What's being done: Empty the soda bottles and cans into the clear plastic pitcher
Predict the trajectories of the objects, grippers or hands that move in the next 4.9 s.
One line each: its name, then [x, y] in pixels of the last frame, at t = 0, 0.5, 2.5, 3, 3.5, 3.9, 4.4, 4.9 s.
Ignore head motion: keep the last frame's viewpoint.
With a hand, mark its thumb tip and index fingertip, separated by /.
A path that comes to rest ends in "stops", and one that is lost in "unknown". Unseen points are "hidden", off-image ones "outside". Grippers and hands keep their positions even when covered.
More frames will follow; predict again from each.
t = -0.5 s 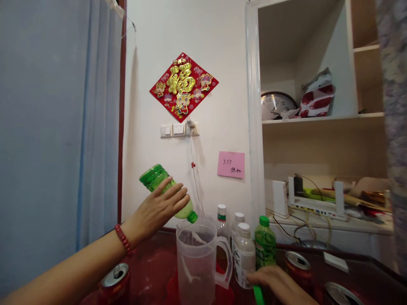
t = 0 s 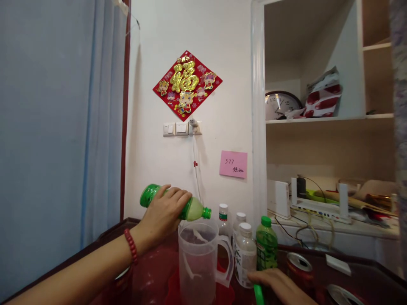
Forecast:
green plastic bottle: [174, 203] [203, 260] [157, 214] [167, 228] [184, 227] stops
clear bottle with white label: [245, 257] [245, 257] [245, 257] [245, 257] [245, 257] [245, 257] [250, 259] [263, 284]
green bottle cap: hidden hidden [168, 190] [169, 205] stops
white bottle cap: [245, 228] [245, 228] [245, 228] [245, 228] [245, 228] [245, 228] [251, 234] [258, 243]
left hand: [180, 210]/[191, 197] [206, 279]/[217, 247] [170, 210]/[166, 199] [175, 214]/[173, 216] [192, 193]/[186, 185] [249, 233]/[253, 214] [248, 245]/[258, 238] [257, 261]/[266, 245]

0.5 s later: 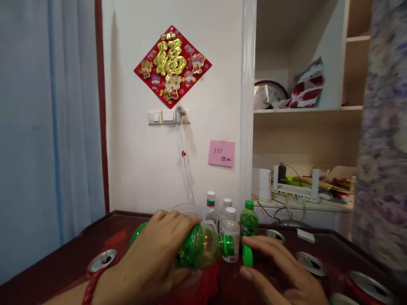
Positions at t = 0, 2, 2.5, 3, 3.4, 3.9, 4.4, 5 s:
green plastic bottle: [184, 245] [148, 203] [156, 219] [147, 217] stops
clear bottle with white label: [230, 236] [230, 236] [230, 236] [230, 236] [230, 236] [234, 240] [244, 260] [241, 234]
green bottle cap: hidden [155, 181] [157, 196] stops
white bottle cap: [230, 212] [230, 212] [230, 212] [230, 212] [230, 212] [235, 218] [241, 225] [194, 185]
left hand: [190, 261]/[202, 232] [157, 200]/[153, 190] [164, 205]/[161, 206] [180, 183]/[174, 176] [233, 217]/[238, 200] [233, 228]/[242, 221] [239, 241]/[248, 227] [199, 195]/[205, 180]

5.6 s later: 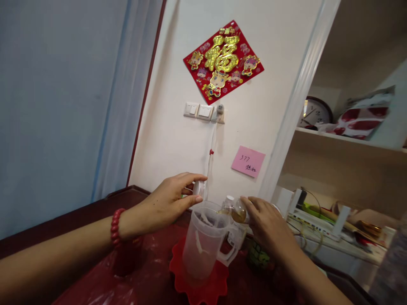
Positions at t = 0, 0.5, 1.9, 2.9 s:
clear bottle with white label: [249, 213] [252, 208] [240, 194] [246, 228]
white bottle cap: [199, 189] [186, 197] [182, 216] [215, 216]
left hand: [201, 196]/[209, 181] [188, 203]/[196, 187] [182, 224]/[193, 205] [218, 226]/[219, 207]
right hand: [257, 217]/[242, 199] [258, 212]/[240, 197] [238, 209]/[217, 198] [256, 244]/[236, 209]

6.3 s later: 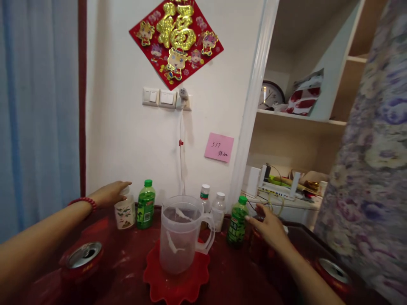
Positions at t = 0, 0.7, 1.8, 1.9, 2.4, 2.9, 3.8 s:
green plastic bottle: [238, 222] [239, 217] [215, 222] [214, 221] [214, 220] [213, 208] [221, 188]
green bottle cap: [242, 199] [245, 194] [203, 193] [201, 191] [198, 194] [184, 174] [153, 173]
left hand: [127, 197]/[133, 185] [136, 184]/[135, 172] [212, 198]/[200, 196] [211, 194]/[195, 195] [197, 200]/[207, 192] [195, 173]/[179, 187] [158, 175]/[152, 187]
right hand: [248, 214]/[253, 205] [235, 212]/[244, 201] [216, 227]/[205, 195] [214, 226]/[202, 194] [214, 223]/[202, 192] [213, 216]/[205, 186] [214, 203]/[198, 191]

